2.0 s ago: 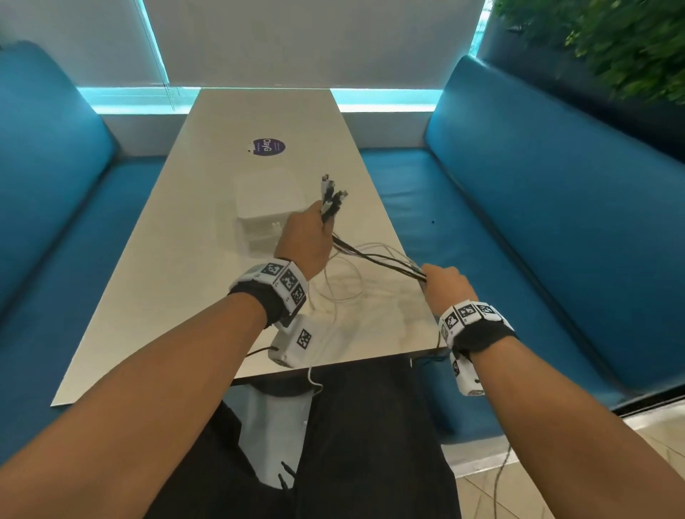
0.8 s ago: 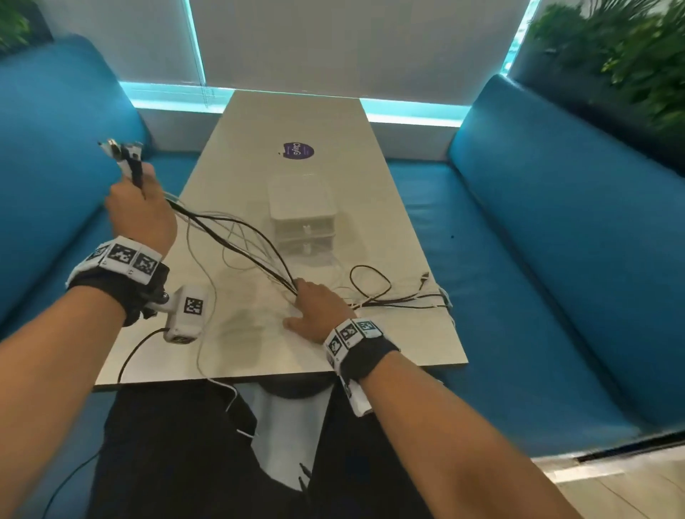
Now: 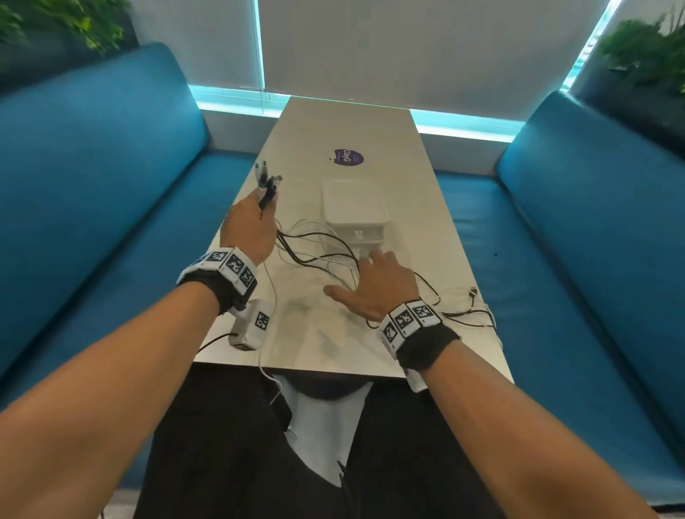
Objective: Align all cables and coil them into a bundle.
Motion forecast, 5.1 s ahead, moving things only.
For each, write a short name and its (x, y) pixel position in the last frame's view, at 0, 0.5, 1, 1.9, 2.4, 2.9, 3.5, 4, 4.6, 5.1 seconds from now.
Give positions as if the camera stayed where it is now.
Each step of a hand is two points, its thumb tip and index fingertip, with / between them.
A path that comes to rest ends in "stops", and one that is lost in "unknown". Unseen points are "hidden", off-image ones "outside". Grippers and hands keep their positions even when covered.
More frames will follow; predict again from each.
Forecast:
bundle of black and white cables: (316, 255) (291, 246) (291, 249) (285, 243) (294, 245) (310, 282) (335, 291) (339, 295) (333, 285) (318, 292)
left hand: (272, 193)/(272, 208) (267, 183)/(279, 203) (229, 147)/(236, 170) (213, 143)/(219, 163) (133, 170)/(149, 181) (187, 202)/(192, 216) (195, 213)/(192, 227) (201, 200)/(200, 214) (207, 163)/(216, 187) (290, 139)/(289, 172)
right hand: (327, 287)/(363, 268) (275, 265)/(301, 207) (299, 278)/(299, 284) (295, 277)/(302, 283) (393, 280)/(396, 268) (398, 301)/(419, 296) (472, 302)/(479, 307) (482, 303)/(481, 302) (460, 296)/(460, 296) (254, 256)/(276, 208)

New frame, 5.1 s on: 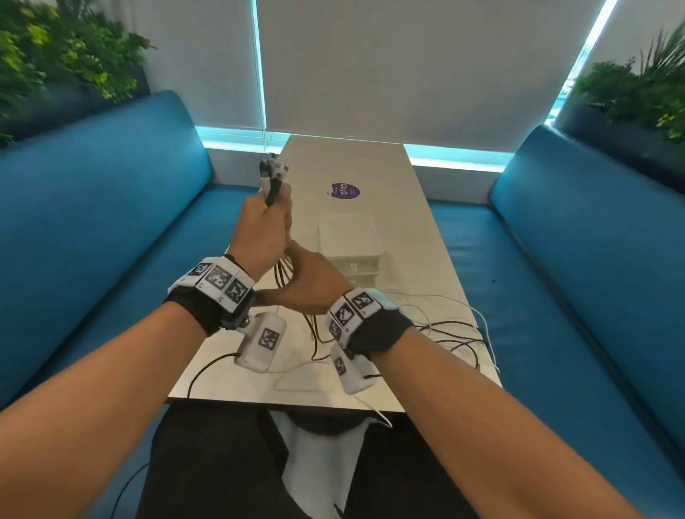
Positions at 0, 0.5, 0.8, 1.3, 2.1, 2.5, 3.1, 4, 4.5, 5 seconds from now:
bundle of black and white cables: (312, 326) (311, 276) (317, 277) (328, 310) (363, 325) (367, 330) (347, 322) (363, 330) (353, 326) (364, 326)
left hand: (285, 184)/(283, 214) (197, 155)/(210, 175) (148, 153)/(165, 171) (168, 208)/(176, 226) (352, 361)/(331, 302) (338, 353)/(324, 306) (282, 313)/(273, 306) (266, 308)/(260, 305) (263, 307)/(259, 307) (274, 307)/(269, 305)
right hand: (250, 293)/(272, 246) (344, 325)/(350, 327) (439, 336)/(443, 334) (446, 331)/(471, 325) (403, 330)/(406, 325) (419, 337)/(423, 335) (422, 339)/(424, 331) (502, 346)/(503, 348) (467, 340)/(460, 339) (493, 331)/(496, 319)

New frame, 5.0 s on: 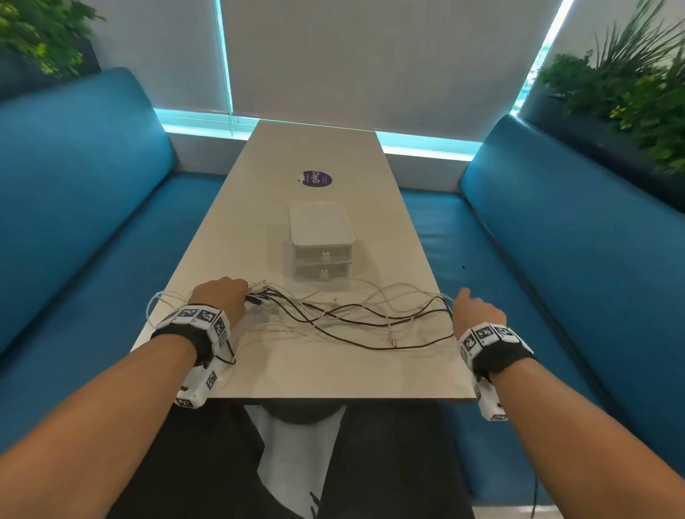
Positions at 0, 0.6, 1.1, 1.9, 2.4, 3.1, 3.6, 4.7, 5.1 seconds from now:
bundle of black and white cables: (337, 315) (307, 295) (293, 295) (290, 299) (270, 306) (292, 257) (280, 268) (308, 290) (323, 292)
left hand: (243, 298)/(238, 297) (289, 243)/(279, 243) (262, 191)/(260, 206) (232, 186)/(236, 201) (246, 186)/(246, 206) (197, 168)/(207, 185) (155, 181)/(167, 193) (143, 190)/(157, 200) (148, 200)/(161, 213)
right hand: (462, 315)/(464, 302) (328, 284)/(332, 255) (317, 326)/(329, 329) (314, 298)/(349, 251) (223, 278)/(231, 254) (316, 298)/(329, 292) (318, 301)/(335, 289) (430, 311)/(421, 311) (457, 308)/(457, 302)

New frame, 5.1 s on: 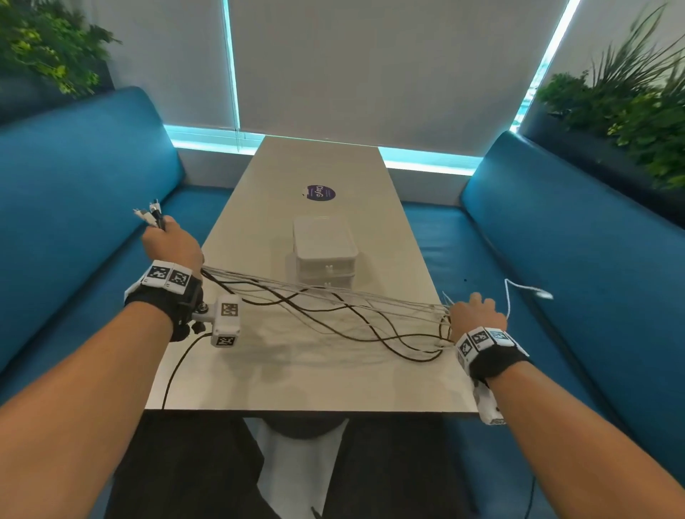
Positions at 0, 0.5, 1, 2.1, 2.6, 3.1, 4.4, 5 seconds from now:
bundle of black and white cables: (326, 305) (321, 305) (320, 310) (319, 324) (322, 326) (306, 327) (324, 316) (329, 326)
left hand: (159, 215)/(171, 228) (144, 208)/(156, 217) (132, 222)/(144, 235) (125, 210)/(134, 217) (152, 200)/(165, 211) (238, 200)/(244, 218) (159, 176)/(173, 189) (210, 190)/(219, 204)
right hand: (460, 321)/(459, 316) (450, 322)/(462, 332) (465, 333)/(470, 334) (477, 353)/(487, 359) (443, 341)/(456, 324) (272, 304)/(297, 254) (452, 342)/(468, 352) (451, 315)/(455, 325)

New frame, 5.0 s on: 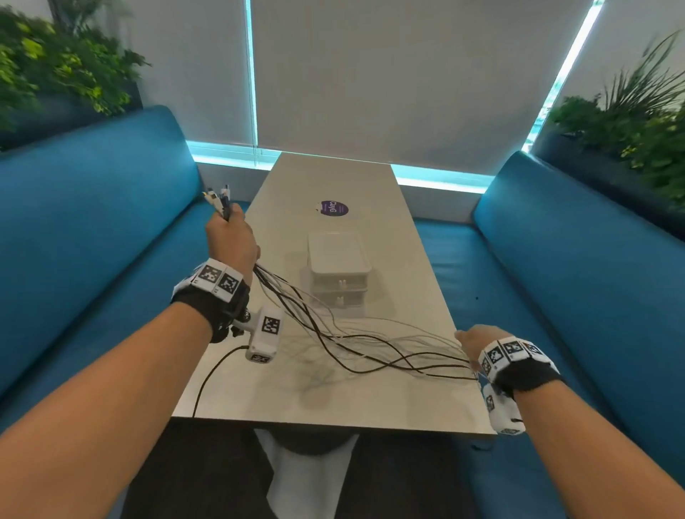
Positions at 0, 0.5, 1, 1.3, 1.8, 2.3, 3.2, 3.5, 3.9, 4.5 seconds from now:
bundle of black and white cables: (342, 340) (298, 301) (301, 318) (305, 315) (318, 309) (327, 324) (321, 304) (324, 306) (306, 304) (302, 329)
left hand: (234, 206)/(242, 219) (276, 225)/(281, 244) (279, 264)/(273, 289) (312, 286)/(313, 313) (314, 316)/(307, 323) (302, 327)/(304, 336) (310, 291)/(297, 314) (324, 283)/(313, 321) (321, 286)/(321, 312) (297, 269)/(294, 284)
right hand: (464, 334)/(468, 343) (271, 316)/(278, 300) (320, 309)/(323, 327) (315, 297)/(321, 314) (325, 314)/(322, 324) (333, 327)/(331, 336) (336, 321)/(341, 335) (321, 319)/(322, 327) (307, 331)/(302, 330) (313, 339)/(331, 348)

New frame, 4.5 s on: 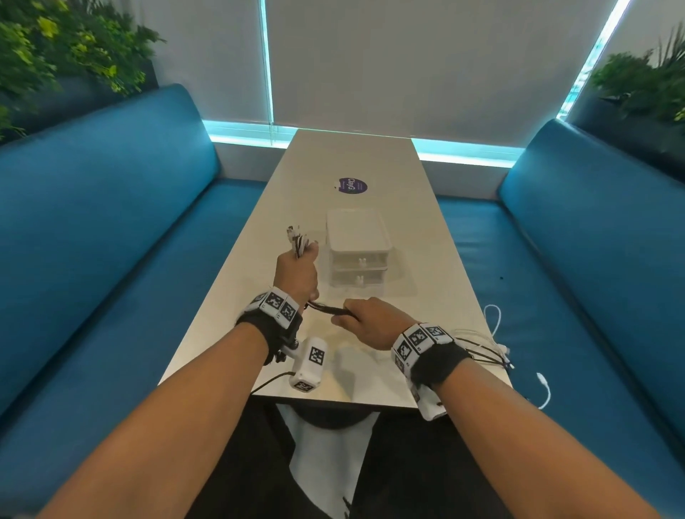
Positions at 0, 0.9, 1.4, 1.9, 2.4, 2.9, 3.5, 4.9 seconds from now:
bundle of black and white cables: (321, 307) (352, 304) (356, 304) (354, 309) (330, 276) (326, 297) (330, 282) (317, 286)
left hand: (315, 247)/(313, 262) (354, 322)/(340, 323) (363, 316)/(354, 321) (346, 312)/(328, 317) (332, 274)/(316, 290) (335, 271)/(333, 297) (343, 265)/(341, 286) (319, 234)/(321, 266)
right hand: (333, 318)/(350, 327) (355, 311)/(361, 311) (357, 317)/(365, 312) (357, 316)/(371, 324) (357, 293)/(363, 302) (329, 295)/(330, 306) (334, 304)/(330, 309) (349, 322)/(347, 330)

